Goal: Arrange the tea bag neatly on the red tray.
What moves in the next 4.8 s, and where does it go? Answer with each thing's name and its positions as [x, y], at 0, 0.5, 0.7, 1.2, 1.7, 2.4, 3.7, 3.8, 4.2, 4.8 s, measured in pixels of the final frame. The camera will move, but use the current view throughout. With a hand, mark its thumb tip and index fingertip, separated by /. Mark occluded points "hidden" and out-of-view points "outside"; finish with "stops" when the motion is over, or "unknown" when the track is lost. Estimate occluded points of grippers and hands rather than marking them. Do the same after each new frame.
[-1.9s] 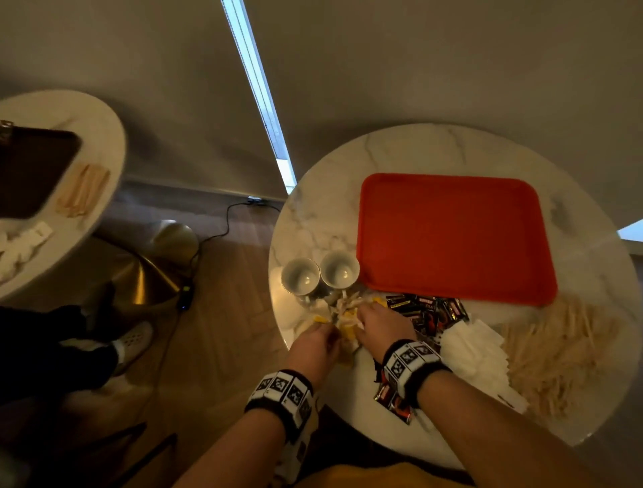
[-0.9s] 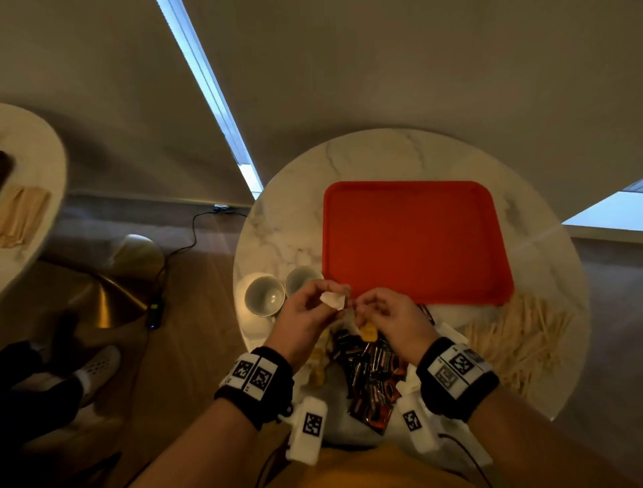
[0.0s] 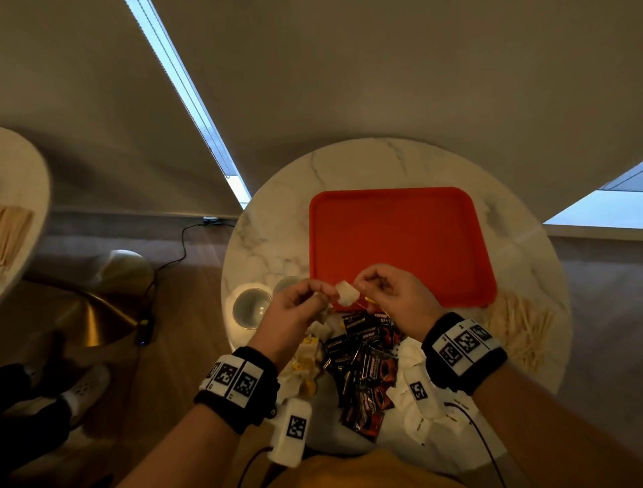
white tea bag with yellow tag: [347, 293] [346, 295] [362, 307] [355, 299] [347, 290] [342, 273] [360, 241] [351, 228] [326, 214] [326, 210]
white tea bag with yellow tag: hidden hidden hidden hidden hidden hidden hidden [336, 255] [329, 241] [351, 236]
left hand: [324, 296]/[335, 295] [297, 280]/[306, 277] [329, 294]/[331, 295] [356, 304]/[350, 281] [358, 287]/[359, 285] [335, 271]/[333, 268] [330, 242]/[338, 244] [328, 247]/[338, 238] [324, 236]/[328, 224] [344, 231]/[346, 216]
right hand: [359, 283]/[355, 285] [360, 301]/[351, 304] [355, 289]/[348, 293] [363, 278]/[357, 284] [383, 241]/[379, 243] [352, 301]/[351, 296] [366, 241]/[368, 237] [356, 229]/[359, 224] [328, 213]/[331, 209] [329, 240]/[323, 227]

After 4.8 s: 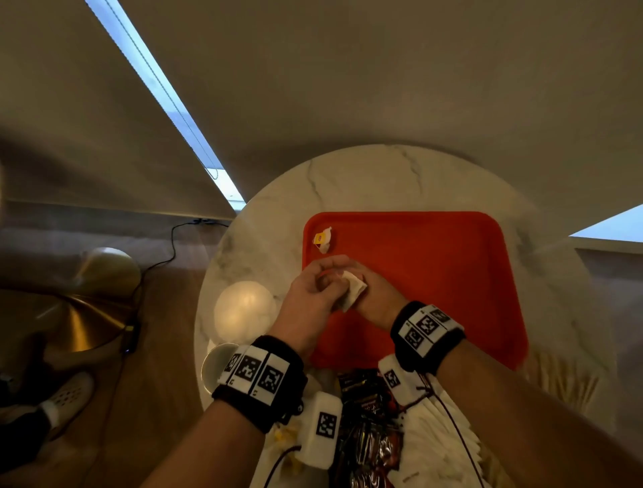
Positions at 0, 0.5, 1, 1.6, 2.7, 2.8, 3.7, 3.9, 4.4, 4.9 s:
white tea bag with yellow tag: [352, 289] [345, 314] [324, 279] [335, 286] [327, 259] [322, 262] [328, 266] [328, 267] [328, 261] [321, 262]
left hand: [343, 284]/[347, 264] [351, 312]/[344, 306] [323, 280]/[320, 274] [349, 291]/[330, 279] [328, 250]/[323, 249] [317, 253]/[315, 251] [315, 252]/[314, 245] [314, 253]/[315, 254] [315, 247]/[323, 260] [284, 387]/[289, 404]
right hand: [324, 291]/[316, 273] [362, 267]/[353, 263] [346, 325]/[346, 313] [356, 302]/[359, 287] [326, 256]/[331, 253] [326, 247]/[330, 249] [327, 236]/[336, 228] [324, 246]/[333, 242] [330, 334]/[330, 334] [301, 418]/[295, 396]

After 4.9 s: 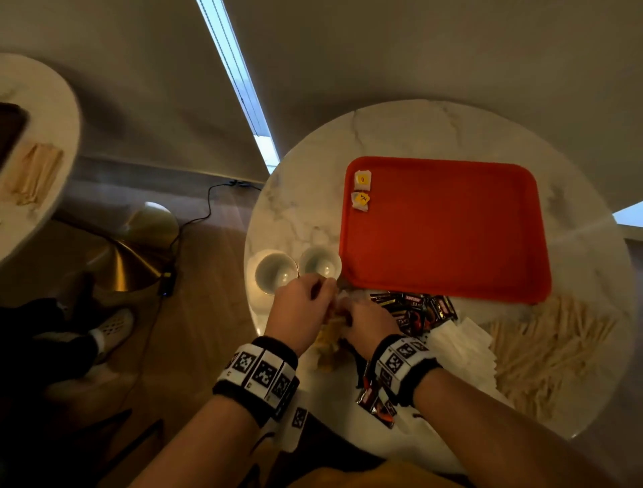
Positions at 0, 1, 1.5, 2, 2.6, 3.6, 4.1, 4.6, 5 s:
white tea bag with yellow tag: hidden [382, 262] [398, 232] [414, 218] [358, 218] [357, 211] stops
white tea bag with yellow tag: hidden hidden hidden hidden [351, 227] [346, 206] [388, 203] [385, 213] [390, 203]
left hand: [332, 277]/[335, 293] [373, 250]/[391, 248] [390, 231]/[398, 232] [407, 237]/[405, 236] [339, 209]/[354, 217] [355, 203]/[355, 202] [356, 206]/[365, 202] [374, 191]/[388, 211] [363, 208]/[367, 205]
right hand: [337, 323]/[332, 307] [390, 254]/[389, 255] [411, 227]/[410, 230] [418, 215]/[414, 208] [359, 218]/[361, 212] [359, 200]/[360, 207] [386, 211]/[396, 198] [395, 208]/[391, 205] [405, 200]/[400, 198]

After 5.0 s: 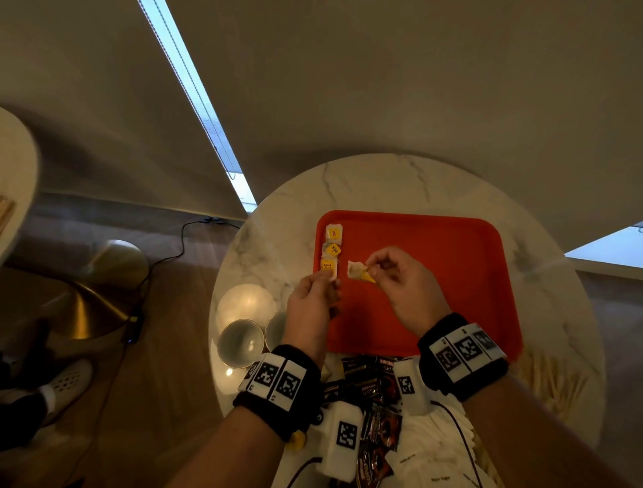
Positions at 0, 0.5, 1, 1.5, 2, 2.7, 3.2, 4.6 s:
white tea bag with yellow tag: [358, 271] [327, 292] stops
white tea bag with yellow tag: hidden [299, 282] [310, 286] [353, 300] [355, 318] [323, 314] stops
left hand: [330, 277]/[335, 272] [302, 278]/[306, 272] [310, 299]/[305, 280] [341, 286]/[341, 278] [342, 302]/[347, 297] [290, 397]/[296, 386] [299, 397]/[298, 375] [327, 329]/[330, 335]
right hand: [373, 268]/[367, 267] [321, 286]/[323, 279] [328, 291]/[335, 284] [354, 290]/[347, 279] [353, 309]/[359, 312] [328, 341]/[335, 338] [309, 373]/[308, 366] [352, 343]/[348, 341]

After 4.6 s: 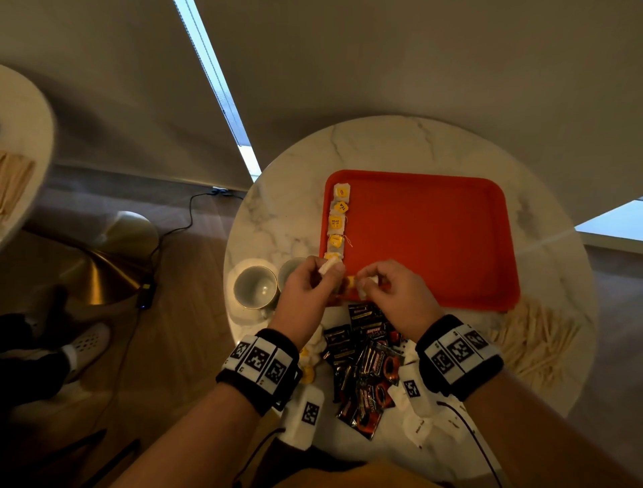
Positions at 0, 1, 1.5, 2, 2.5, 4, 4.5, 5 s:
white tea bag with yellow tag: [330, 267] [354, 259] [349, 258] [367, 268] [359, 266] [342, 275] stops
left hand: [338, 264]/[340, 272] [343, 255]/[345, 257] [340, 255]/[339, 256] [352, 269]/[360, 267] [361, 265]/[357, 263] [332, 285]/[341, 283] [336, 289]/[345, 288] [338, 291]/[347, 292]
right hand: [361, 279]/[356, 278] [342, 303]/[332, 293] [353, 287]/[352, 280] [354, 268]/[371, 250] [366, 258]/[365, 254] [344, 268]/[345, 268] [345, 264]/[342, 264] [336, 267]/[342, 260]

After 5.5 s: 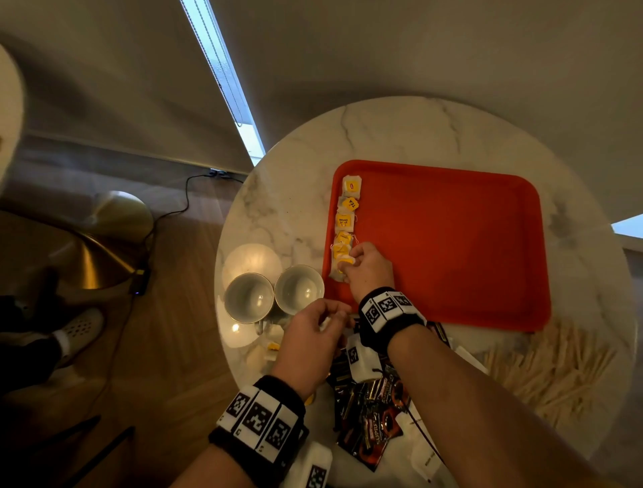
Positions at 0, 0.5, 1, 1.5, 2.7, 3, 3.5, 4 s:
white tea bag with yellow tag: hidden [341, 304] [376, 287] [376, 272] [369, 283] [378, 308] [378, 295] [373, 286]
left hand: [341, 310]/[351, 312] [315, 269]/[351, 267] [345, 288]/[353, 279] [374, 269]/[367, 257] [366, 267]/[375, 271] [376, 290]/[378, 293] [370, 273]/[378, 281] [374, 294]/[364, 278]
right hand: [342, 262]/[349, 256] [358, 258]/[357, 269] [386, 281]/[384, 281] [368, 311]/[357, 289] [389, 310]/[387, 296] [402, 283]/[405, 277] [389, 298]/[385, 289] [382, 284]/[383, 281]

